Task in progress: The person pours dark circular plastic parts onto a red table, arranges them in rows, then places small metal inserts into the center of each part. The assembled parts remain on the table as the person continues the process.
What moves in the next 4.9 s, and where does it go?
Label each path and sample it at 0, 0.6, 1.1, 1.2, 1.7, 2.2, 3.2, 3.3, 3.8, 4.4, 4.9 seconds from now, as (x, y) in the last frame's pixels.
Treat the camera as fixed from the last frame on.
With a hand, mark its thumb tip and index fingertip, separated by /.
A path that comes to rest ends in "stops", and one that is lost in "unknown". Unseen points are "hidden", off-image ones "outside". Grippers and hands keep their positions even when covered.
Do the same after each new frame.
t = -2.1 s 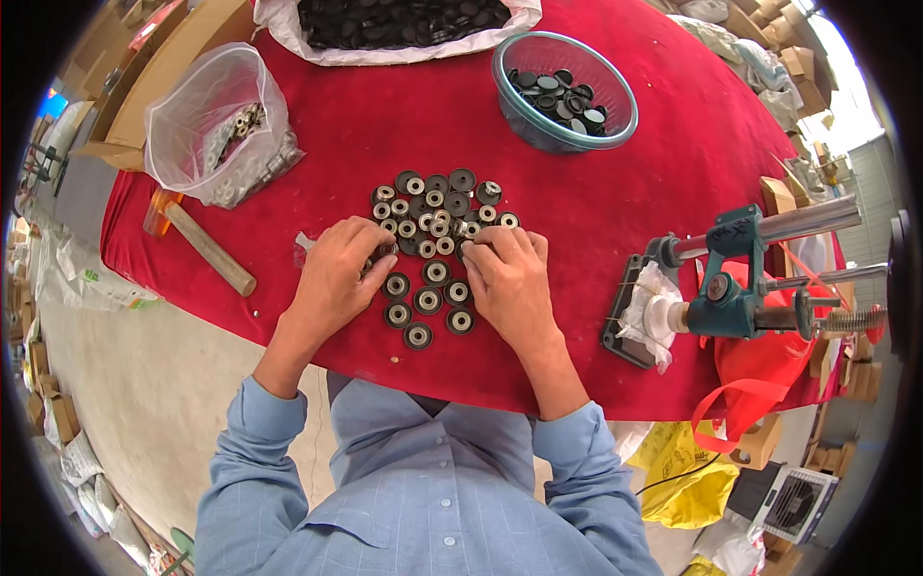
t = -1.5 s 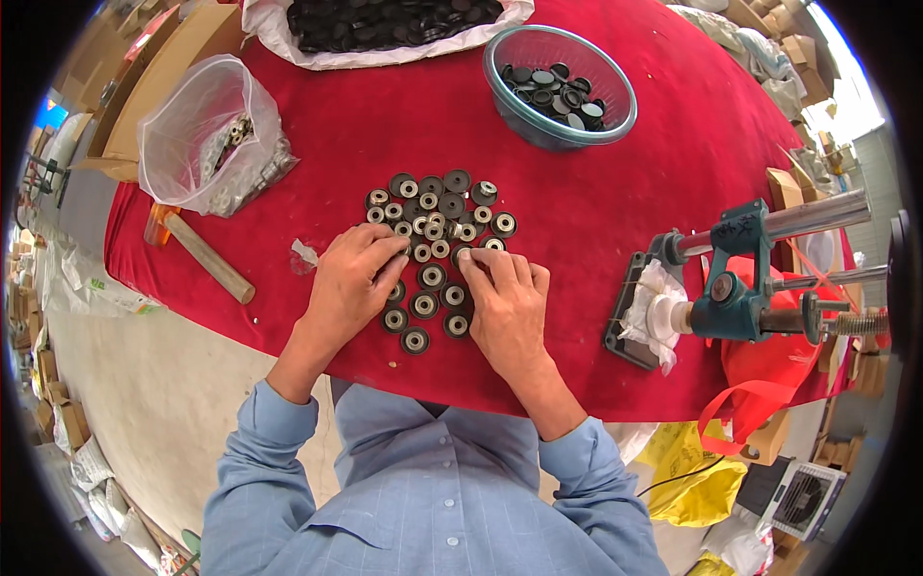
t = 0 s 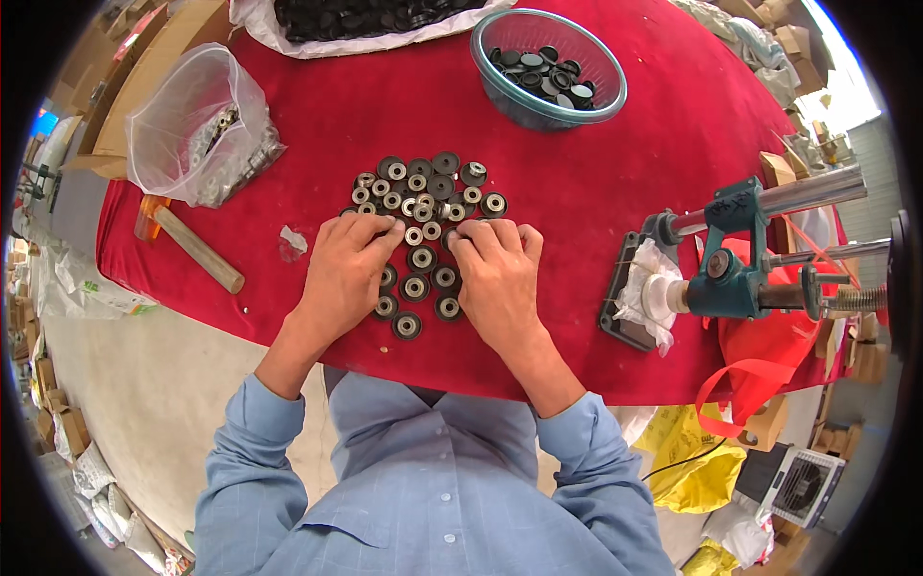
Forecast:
black plastic disc with metal insert: (453, 239) (478, 294) stops
left hand: (380, 254)/(400, 231) (354, 263)/(357, 238) (356, 210)/(362, 184) (381, 189)/(388, 164) (388, 172)/(392, 151) (390, 176)/(394, 163) (384, 202)/(393, 176) (385, 203)/(394, 176) (388, 203)/(396, 175) (388, 234)/(399, 207) (366, 198)/(370, 174)
right hand: (463, 261)/(458, 247) (493, 189)/(483, 168) (485, 202)/(475, 181) (488, 196)/(479, 177) (428, 188)/(422, 170) (437, 176)/(439, 160) (455, 184)/(447, 169) (458, 188)/(448, 170) (460, 189)/(449, 171) (464, 215)/(448, 187) (450, 200)/(450, 189)

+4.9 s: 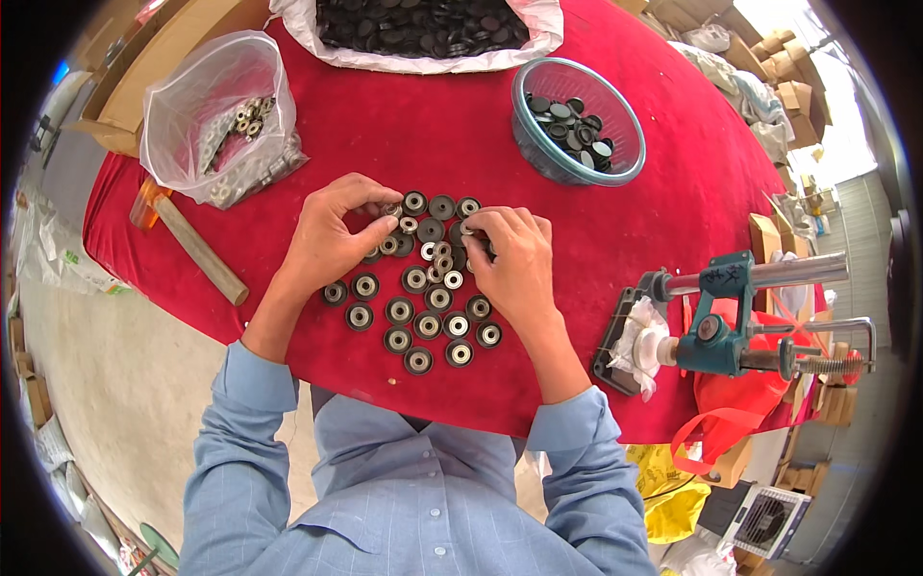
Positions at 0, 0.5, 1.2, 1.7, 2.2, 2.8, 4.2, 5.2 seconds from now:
left hand: (389, 225)/(397, 201) (423, 212)/(429, 191) (428, 213)/(434, 200) (410, 224)/(437, 209) (351, 221)/(360, 201) (372, 257)/(371, 236) (371, 227)/(377, 215) (422, 301)/(431, 283)
right hand: (469, 238)/(472, 228) (470, 255)/(463, 235) (457, 254)/(456, 245) (462, 253)/(456, 236) (449, 251)/(447, 237) (439, 270)/(443, 260) (461, 300)/(464, 277) (455, 278)/(448, 264)

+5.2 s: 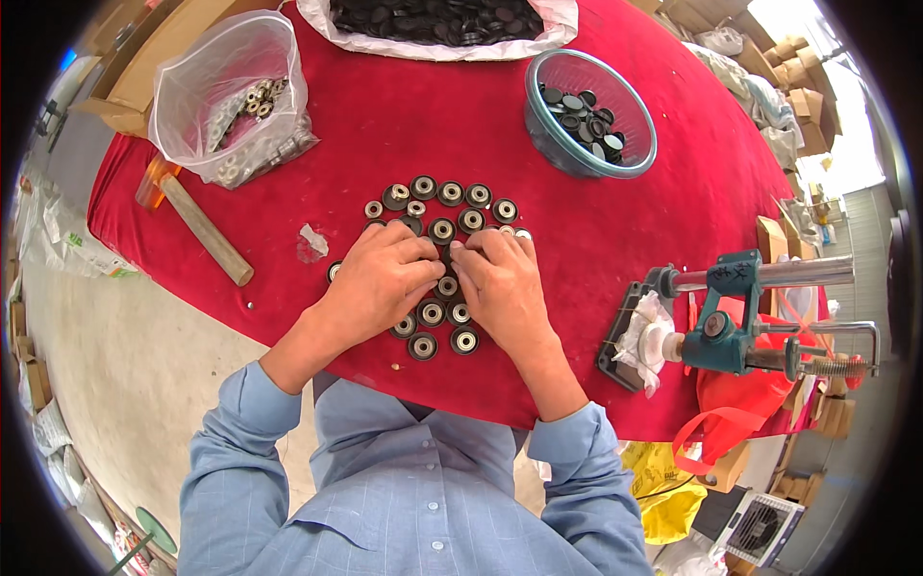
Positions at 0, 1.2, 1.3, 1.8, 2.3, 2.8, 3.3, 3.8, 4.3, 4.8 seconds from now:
left hand: (429, 287)/(439, 270) (390, 242)/(394, 228) (385, 244)/(389, 231) (383, 240)/(384, 229) (386, 239)/(388, 226) (394, 229)/(399, 218) (394, 235)/(399, 224) (390, 242)/(396, 225) (381, 245)/(388, 228) (375, 251)/(398, 229)
right hand: (462, 266)/(456, 250) (508, 242)/(506, 225) (505, 238)/(506, 224) (492, 249)/(494, 241) (503, 265)/(492, 238) (506, 260)/(500, 236) (511, 260)/(505, 240) (514, 259)/(508, 242) (449, 224)/(434, 197) (418, 230)/(401, 200)

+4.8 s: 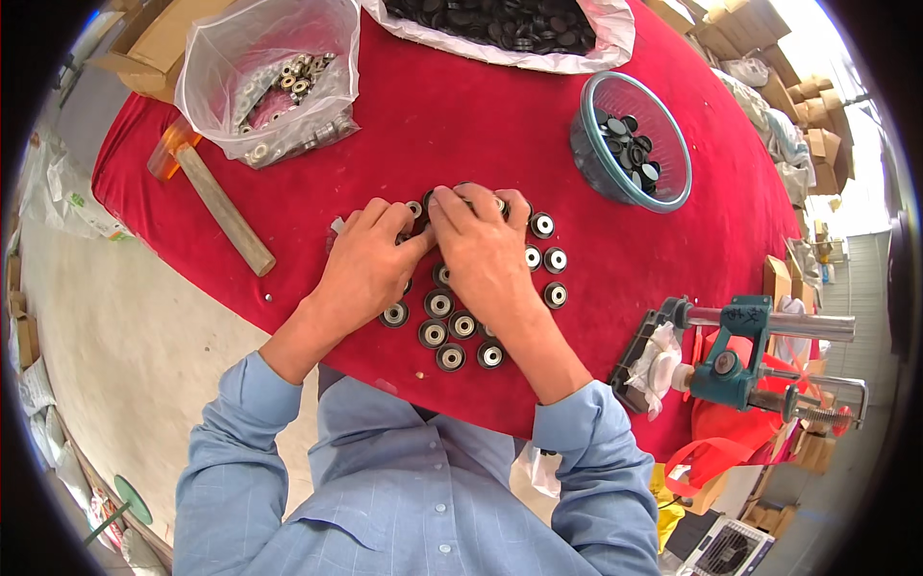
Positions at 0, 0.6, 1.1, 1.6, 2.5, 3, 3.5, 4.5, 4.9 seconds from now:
small metal insert: (458, 214) (458, 214) (458, 214) (458, 214) (458, 214) (483, 196) hidden hidden hidden
small metal insert: (464, 254) (464, 254) (464, 254) (464, 254) (464, 254) (464, 254) (477, 272) hidden hidden
small metal insert: (531, 258) (531, 258) (531, 258) (531, 258) (531, 258) (531, 258) (520, 273) hidden hidden
small metal insert: (412, 210) (412, 210) (412, 210) (412, 210) (376, 197) hidden hidden hidden hidden
left hand: (405, 251)/(434, 231) (408, 236)/(424, 195) (375, 241)/(378, 218) (411, 237)/(409, 222) (381, 169)/(399, 169) (449, 283)/(455, 259) (450, 294)/(456, 270) (240, 145)/(270, 126) (273, 27)/(282, 25)
right hand: (453, 234)/(440, 201) (509, 215)/(496, 191) (503, 234)/(495, 218) (528, 237)/(519, 218) (474, 220)/(473, 204) (488, 200)/(485, 188) (520, 278)/(516, 260) (464, 270)/(478, 261) (315, 48)/(341, 36)

